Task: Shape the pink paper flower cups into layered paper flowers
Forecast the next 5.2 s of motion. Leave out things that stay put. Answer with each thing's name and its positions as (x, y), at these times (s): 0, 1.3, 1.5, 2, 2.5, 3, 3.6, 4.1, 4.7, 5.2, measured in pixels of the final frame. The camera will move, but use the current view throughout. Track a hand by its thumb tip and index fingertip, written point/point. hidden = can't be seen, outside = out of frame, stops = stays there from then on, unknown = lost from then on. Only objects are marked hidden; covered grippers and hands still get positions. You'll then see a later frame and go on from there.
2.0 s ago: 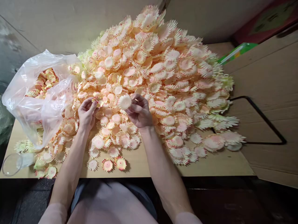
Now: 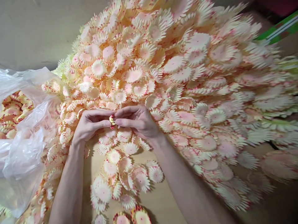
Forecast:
stack of red-tipped paper flower cups: (112, 120) (112, 119) (111, 119) (112, 120) (109, 118) (118, 124) (105, 110) (110, 114) (116, 115) (115, 119)
pale pink paper flower cup: hidden hidden hidden hidden hidden (134, 125) (126, 108) hidden hidden hidden
left hand: (111, 124)/(110, 115) (111, 123)/(111, 114) (111, 123)/(110, 114) (111, 123)/(109, 113) (107, 116)/(102, 112) (113, 124)/(110, 117) (99, 113)/(99, 100) (108, 120)/(108, 106) (112, 124)/(110, 113) (112, 126)/(109, 110)
right hand: (117, 124)/(117, 117) (116, 122)/(116, 115) (117, 122)/(116, 115) (117, 123)/(118, 116) (125, 112)/(122, 112) (129, 120)/(138, 122) (126, 109)/(131, 103) (124, 115)/(130, 111) (123, 111)/(133, 111) (131, 106)/(133, 110)

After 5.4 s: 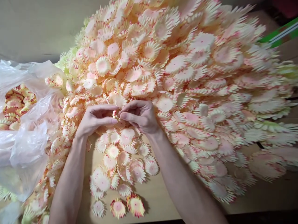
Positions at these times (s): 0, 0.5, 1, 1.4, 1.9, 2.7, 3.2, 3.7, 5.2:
left hand: (117, 122)/(115, 109) (118, 123)/(117, 110) (114, 122)/(112, 110) (111, 127)/(109, 116) (114, 125)/(116, 114) (114, 121)/(113, 108) (114, 122)/(114, 109) (115, 124)/(114, 112) (115, 118)/(113, 109)
right hand: (120, 116)/(123, 114) (119, 117)/(121, 114) (124, 110)/(128, 109) (127, 112)/(131, 109) (119, 111)/(124, 115) (118, 120)/(118, 120) (118, 121)/(117, 121) (122, 117)/(123, 119) (118, 116)/(118, 119)

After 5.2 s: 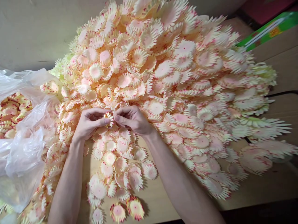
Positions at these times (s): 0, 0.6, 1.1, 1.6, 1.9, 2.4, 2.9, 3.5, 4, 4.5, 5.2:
stack of red-tipped paper flower cups: (109, 119) (109, 119) (112, 116) (113, 117) (112, 117) (107, 118) (110, 114) (110, 116) (110, 111) (110, 112) (112, 118)
pale pink paper flower cup: hidden hidden hidden hidden hidden hidden hidden (120, 106) (121, 97) (118, 97) (118, 97)
left hand: (110, 121)/(109, 113) (111, 122)/(109, 113) (109, 119)/(105, 108) (111, 118)/(110, 120) (111, 119)/(107, 119) (103, 117)/(100, 119) (107, 114)/(109, 115) (103, 120)/(107, 118) (108, 119)/(108, 113) (108, 117)/(109, 108) (110, 124)/(111, 113)
right hand: (113, 119)/(114, 123) (113, 118)/(113, 121) (118, 111)/(120, 114) (114, 114)/(116, 117) (115, 112)/(116, 117) (131, 101)/(138, 112) (108, 121)/(115, 113) (127, 98)/(126, 104) (131, 105)/(126, 95) (110, 125)/(114, 119) (116, 114)/(115, 118)

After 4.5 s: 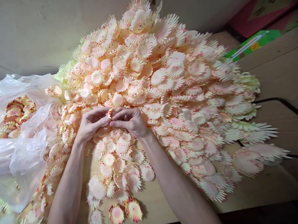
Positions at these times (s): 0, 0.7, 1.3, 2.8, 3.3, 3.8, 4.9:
stack of red-tipped paper flower cups: (110, 114) (112, 120) (113, 121) (111, 118) (111, 118) (111, 118) (106, 117)
left hand: (109, 120)/(109, 111) (111, 125)/(111, 115) (110, 122)/(113, 114) (112, 124)/(112, 114) (112, 124)/(113, 113) (112, 124)/(113, 113) (106, 117)/(104, 110)
right hand: (111, 127)/(114, 121) (116, 117)/(115, 120) (116, 117)/(114, 119) (114, 119)/(113, 120) (114, 120)/(113, 120) (114, 120)/(113, 120) (118, 118)/(118, 118)

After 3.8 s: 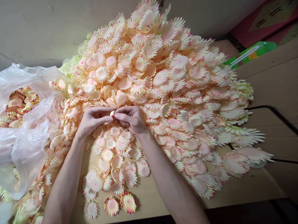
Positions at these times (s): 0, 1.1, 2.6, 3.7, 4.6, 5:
left hand: (113, 120)/(114, 110) (108, 113)/(106, 106) (113, 121)/(111, 109) (110, 119)/(109, 110) (112, 121)/(111, 110) (109, 114)/(107, 112)
right hand: (115, 115)/(114, 116) (119, 114)/(119, 115) (114, 117)/(113, 116) (114, 115)/(113, 116) (114, 116)/(113, 116) (120, 113)/(120, 114)

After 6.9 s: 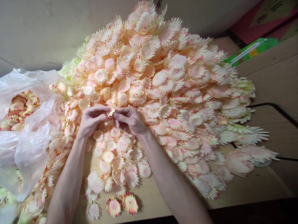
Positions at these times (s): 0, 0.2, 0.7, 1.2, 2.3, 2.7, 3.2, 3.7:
stack of red-tipped paper flower cups: (112, 113) (112, 112) (112, 113) (112, 113) (114, 112) (113, 111) (106, 109) (114, 111)
left hand: (108, 117)/(108, 110) (110, 118)/(109, 111) (110, 118)/(108, 110) (110, 116)/(110, 110) (110, 115)/(109, 113) (109, 113)/(109, 112) (103, 105)/(103, 108) (109, 113)/(109, 113)
right hand: (114, 115)/(111, 117) (114, 116)/(111, 117) (113, 117)/(111, 118) (115, 116)/(114, 118) (115, 114)/(113, 117) (115, 115)/(113, 116) (142, 108)/(139, 118) (115, 115)/(113, 116)

